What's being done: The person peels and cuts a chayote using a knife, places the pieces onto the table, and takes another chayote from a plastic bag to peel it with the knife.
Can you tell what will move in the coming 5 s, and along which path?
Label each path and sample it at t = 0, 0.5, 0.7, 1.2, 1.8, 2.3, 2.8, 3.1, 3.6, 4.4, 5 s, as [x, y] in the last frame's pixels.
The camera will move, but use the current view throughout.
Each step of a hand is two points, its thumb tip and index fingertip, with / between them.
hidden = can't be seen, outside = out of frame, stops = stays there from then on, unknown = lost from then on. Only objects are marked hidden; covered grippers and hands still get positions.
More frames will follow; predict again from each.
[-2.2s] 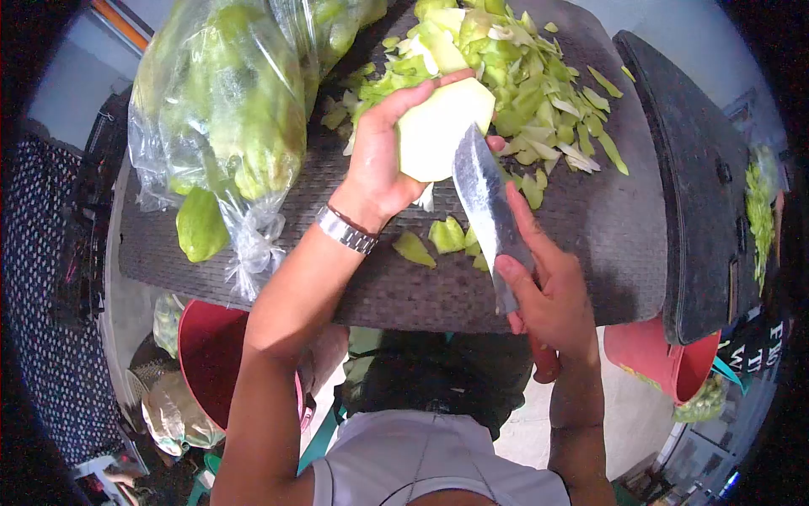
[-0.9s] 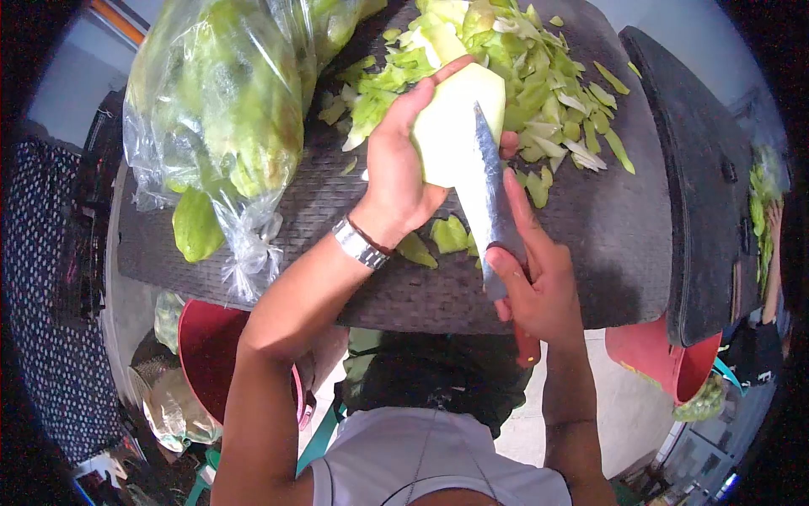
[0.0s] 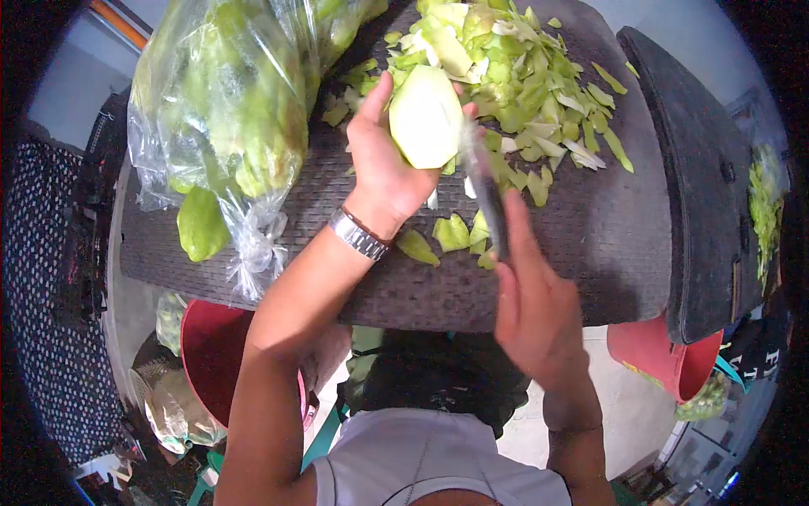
kitchen knife with red handle: [493, 228] [442, 206] [439, 205] [433, 191] [442, 189] [443, 185] [445, 165] [452, 170] [479, 222] [499, 241] [494, 227]
peeled chayote half: [426, 116] [405, 115] [404, 116] [403, 120] [413, 125] [411, 122] [429, 131] [438, 125] [406, 115] [444, 134] [458, 131]
left hand: [382, 77]/[438, 72] [356, 77]/[405, 70] [352, 77]/[404, 69] [349, 86]/[399, 74] [361, 69]/[413, 79] [350, 65]/[408, 74] [360, 82]/[437, 82] [399, 85]/[441, 89] [356, 70]/[410, 75] [420, 79]/[480, 89] [430, 78]/[472, 77]
right hand: [513, 274]/[516, 194] [464, 289]/[449, 207] [460, 285]/[444, 206] [443, 283]/[444, 186] [460, 273]/[452, 187] [482, 258]/[457, 186] [480, 253]/[460, 164] [474, 244]/[465, 150] [488, 259]/[491, 180] [502, 260]/[511, 194] [494, 245]/[505, 180]

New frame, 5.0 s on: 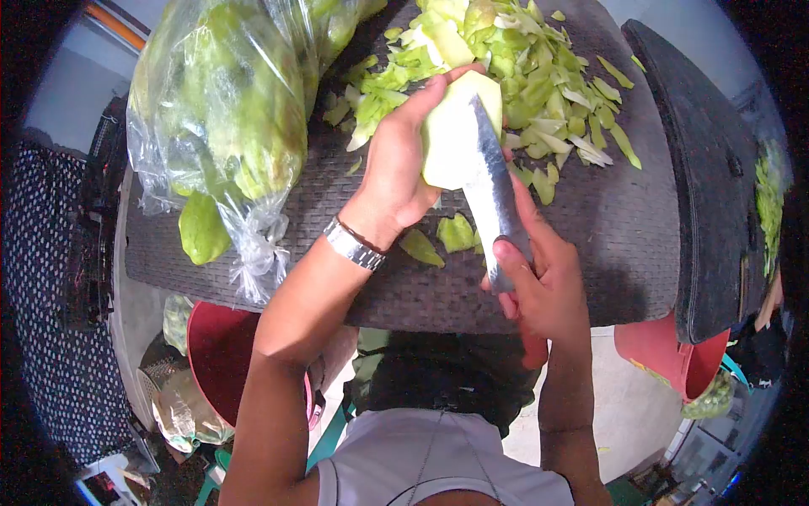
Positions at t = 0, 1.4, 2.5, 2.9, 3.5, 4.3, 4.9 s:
kitchen knife with red handle: [499, 228] [486, 232] [512, 189] [506, 211] [505, 210] [496, 210] [519, 252]
peeled chayote half: [460, 129] [454, 131] [445, 117] [441, 116] [442, 117] [451, 126] [453, 127]
left hand: [429, 75]/[474, 72] [410, 90]/[448, 72] [406, 74]/[452, 70] [403, 75]/[440, 60] [406, 72]/[446, 59] [412, 73]/[470, 69] [430, 71]/[471, 75]
right hand: [499, 246]/[511, 179] [488, 239]/[493, 180] [510, 192]/[525, 133] [503, 220]/[520, 161] [503, 222]/[523, 166] [496, 230]/[513, 172] [525, 277]/[534, 210]

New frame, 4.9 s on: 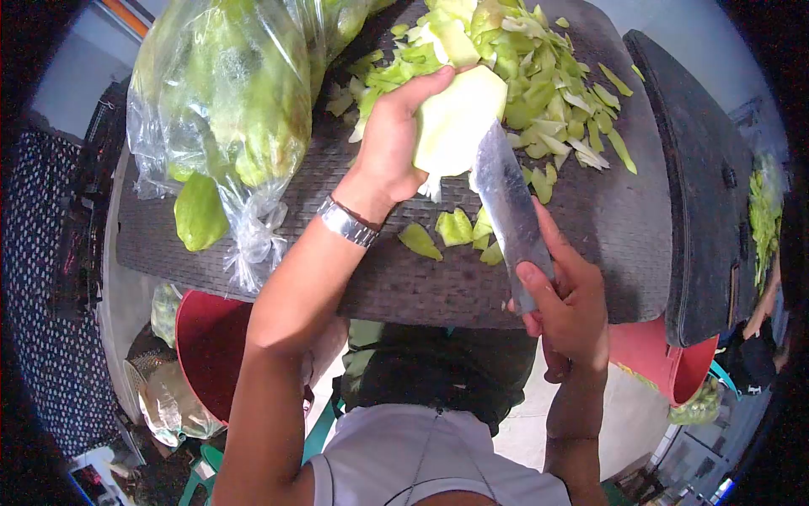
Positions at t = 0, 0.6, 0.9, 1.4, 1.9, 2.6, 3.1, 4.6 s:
kitchen knife with red handle: [518, 247] [511, 233] [501, 226] [489, 220] [503, 216] [536, 208] [557, 146] [549, 201]
peeled chayote half: [459, 121] [460, 119] [452, 115] [446, 114] [457, 114] [456, 114] [442, 102] [441, 109]
left hand: [441, 65]/[479, 72] [434, 69]/[470, 69] [414, 76]/[446, 65] [403, 84]/[430, 66] [427, 67]/[462, 65] [442, 78]/[471, 81] [424, 75]/[446, 73] [421, 75]/[443, 76]
right hand: [524, 272]/[534, 207] [513, 258]/[526, 201] [498, 243]/[515, 190] [486, 235]/[505, 185] [500, 236]/[516, 183] [535, 217]/[559, 174] [567, 183]/[576, 127] [552, 218]/[568, 169]

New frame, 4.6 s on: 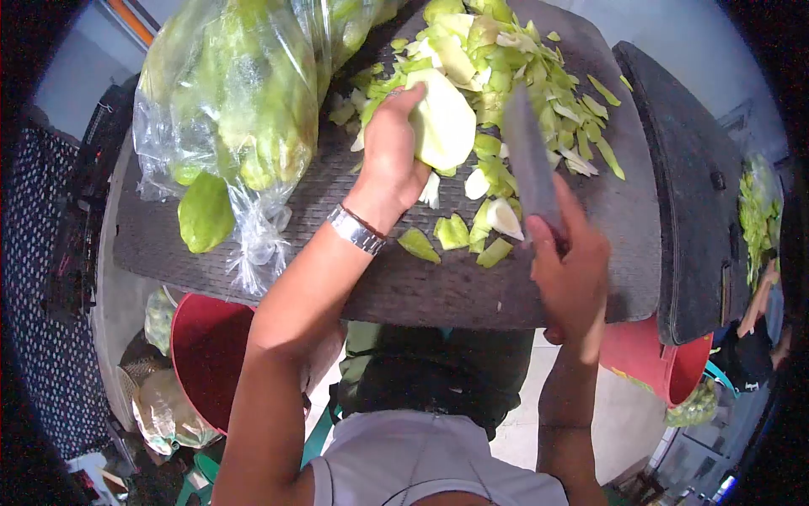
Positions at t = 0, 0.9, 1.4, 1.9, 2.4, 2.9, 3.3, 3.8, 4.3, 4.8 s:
kitchen knife with red handle: [541, 205] [491, 131] [489, 152] [547, 136] [536, 136] [542, 101] [581, 112] [442, 246] [459, 56] [521, 60]
peeled chayote half: [440, 120] [402, 175] [384, 214] [165, 314] hidden hidden hidden hidden hidden hidden
whole green chayote: [206, 213] [206, 213] [206, 213] [206, 213] [206, 213] [211, 194] [166, 228] [143, 258] [236, 239] [455, 117]
left hand: [422, 88]/[442, 89] [407, 158]/[416, 134] [397, 207]/[393, 165] [154, 313]/[155, 299] [193, 321]/[200, 327] [225, 208]/[202, 165] [159, 242]/[159, 213] [110, 314]/[149, 191] [149, 255]/[258, 167] [476, 170]/[458, 95]
right hand: [544, 221]/[558, 175] [462, 144]/[475, 107] [460, 168]/[469, 156] [551, 113]/[533, 111] [538, 114]/[507, 117] [534, 137]/[538, 88] [571, 120]/[580, 140] [429, 278]/[480, 229] [458, 72]/[484, 44] [525, 108]/[532, 79]

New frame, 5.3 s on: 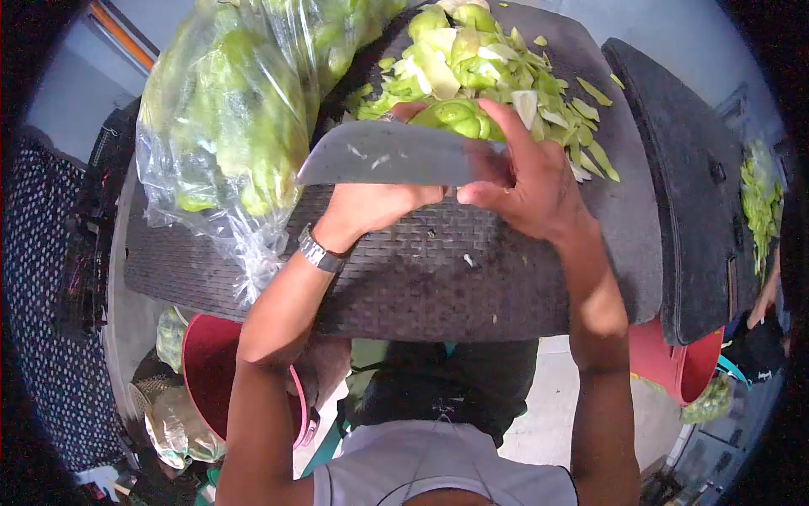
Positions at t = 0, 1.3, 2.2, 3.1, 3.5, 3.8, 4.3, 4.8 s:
kitchen knife with red handle: [442, 158] [440, 154] [458, 105] [447, 134] [479, 107] [494, 101] [520, 100] [491, 128]
whole green chayote: [449, 137] [447, 156] [451, 165] [430, 166] [423, 158] [429, 157] [417, 142] [410, 129]
left hand: [450, 187]/[436, 121] [444, 195]/[450, 150] [447, 194]/[438, 126] [441, 203]/[439, 142] [444, 202]/[443, 126] [445, 211]/[443, 129] [446, 170]/[424, 121] [361, 107]/[389, 100]
right hand: [455, 197]/[485, 98] [462, 197]/[487, 123] [470, 146]/[488, 135] [477, 169]/[482, 141] [503, 129]/[481, 155] [519, 113]/[506, 158] [535, 107]/[529, 108] [465, 148]/[467, 156]

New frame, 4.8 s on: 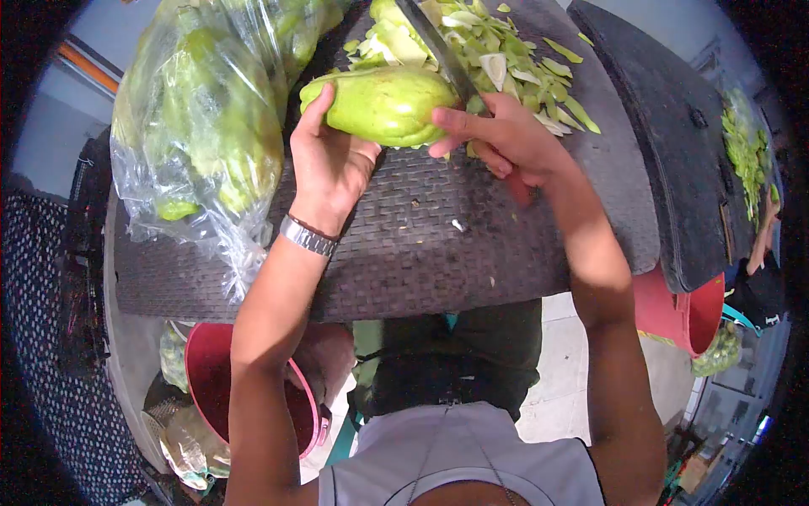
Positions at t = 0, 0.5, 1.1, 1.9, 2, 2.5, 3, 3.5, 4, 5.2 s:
kitchen knife with red handle: [461, 86] [498, 80] [412, 125] [421, 126] [444, 113] [435, 100] [471, 73] [482, 55] [421, 137] [439, 123]
whole green chayote: [382, 106] [440, 139] [412, 118] [418, 126] [415, 130] [415, 123] [427, 131] [368, 106] [408, 118] [412, 126]
left hand: [327, 83]/[355, 74] [467, 195]/[447, 131] [434, 167]/[430, 127] [440, 180]/[433, 139] [437, 181]/[434, 139] [436, 174]/[428, 119] [435, 198]/[416, 118] [382, 138]/[392, 94] [413, 163]/[394, 100] [409, 165]/[386, 95]
right hand: [437, 106]/[441, 118] [463, 78]/[479, 121] [425, 168]/[473, 134] [447, 152]/[487, 120] [462, 141]/[496, 118] [461, 130]/[502, 115] [483, 90]/[512, 110] [491, 71]/[512, 104] [437, 165]/[481, 129] [464, 152]/[493, 128]

